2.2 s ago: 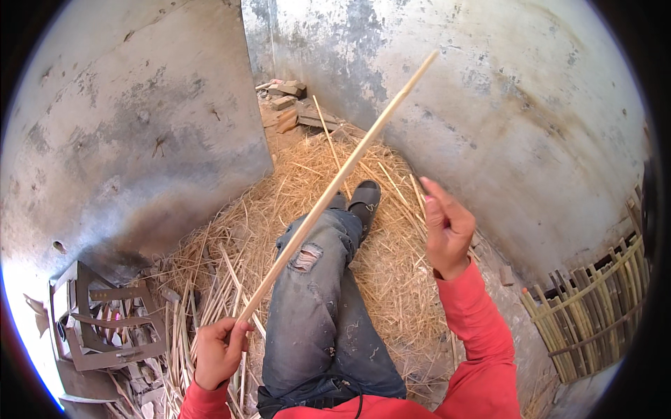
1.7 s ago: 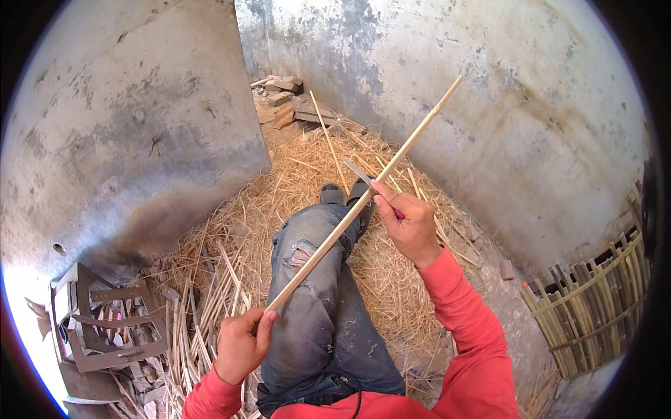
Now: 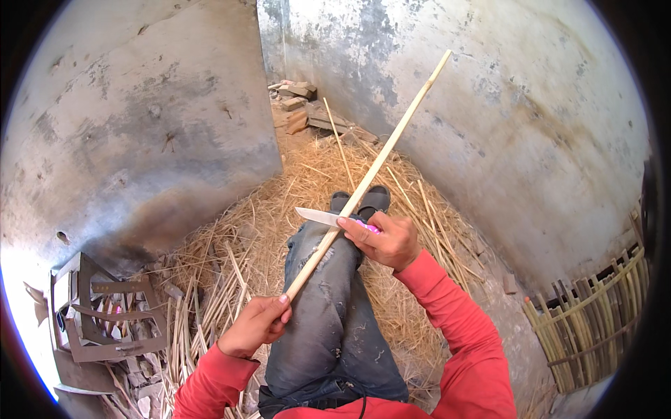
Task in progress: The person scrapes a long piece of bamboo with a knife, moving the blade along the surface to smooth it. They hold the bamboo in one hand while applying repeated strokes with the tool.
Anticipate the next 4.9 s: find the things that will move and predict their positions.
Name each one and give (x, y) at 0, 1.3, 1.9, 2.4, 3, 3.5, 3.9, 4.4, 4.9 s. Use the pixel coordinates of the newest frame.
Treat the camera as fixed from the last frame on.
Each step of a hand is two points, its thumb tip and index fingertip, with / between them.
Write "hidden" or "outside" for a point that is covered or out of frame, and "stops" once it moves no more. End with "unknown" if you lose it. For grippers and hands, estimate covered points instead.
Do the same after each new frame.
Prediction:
long bamboo strip: (363, 189) (359, 201) (356, 207) (358, 211) (360, 214) (360, 211) (364, 214) (378, 211) (375, 203)
knife with pink handle: (335, 220) (388, 197) (318, 289) (374, 213) (339, 264) (400, 168) (429, 141) (391, 205) (369, 259)
left hand: (284, 296)/(282, 321) (277, 327)/(269, 353) (262, 344)/(256, 368) (284, 324)/(269, 344) (301, 310)/(290, 334) (277, 342)/(265, 365) (265, 358)/(258, 382) (288, 327)/(281, 354) (296, 309)/(292, 337)
right hand: (350, 235)/(342, 218) (368, 213)/(387, 223) (327, 292)/(353, 280) (370, 219)/(388, 235) (349, 270)/(374, 273) (399, 174)/(413, 193) (416, 138)/(429, 168) (361, 209)/(388, 228) (363, 255)/(361, 252)

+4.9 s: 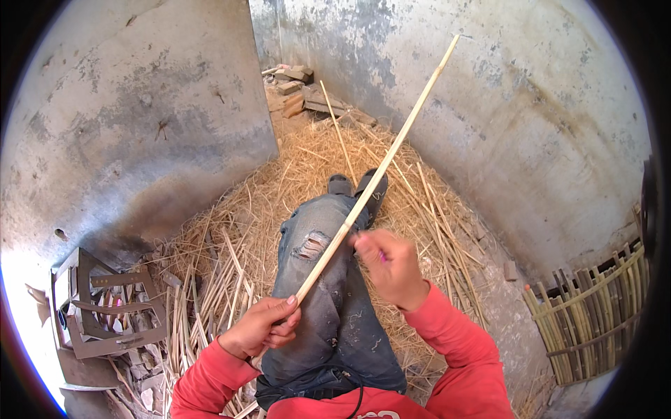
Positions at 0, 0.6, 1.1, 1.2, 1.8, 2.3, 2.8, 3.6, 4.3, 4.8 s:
long bamboo strip: (373, 183) (372, 191) (363, 183) (368, 185) (367, 196) (366, 194) (362, 193) (365, 199) (358, 194) (354, 193)
knife with pink handle: (366, 243) (357, 232) (335, 227) (332, 236) (369, 209) (361, 200) (348, 223) (370, 207) (360, 210) (339, 229)
left hand: (291, 296)/(287, 325) (291, 301)/(304, 320) (294, 292)/(294, 294) (292, 299)/(290, 296) (284, 314)/(288, 311) (281, 312)/(286, 309) (274, 318)/(279, 314) (275, 321)/(280, 317) (278, 324)/(286, 323) (273, 326)/(282, 326)
right hand: (360, 239)/(358, 236) (366, 242)/(362, 226) (344, 238)/(363, 248) (337, 245)/(360, 251) (359, 227)/(376, 243) (351, 228)/(371, 240) (357, 221)/(379, 236) (362, 231)/(385, 243) (350, 230)/(376, 237) (350, 228)/(373, 236)

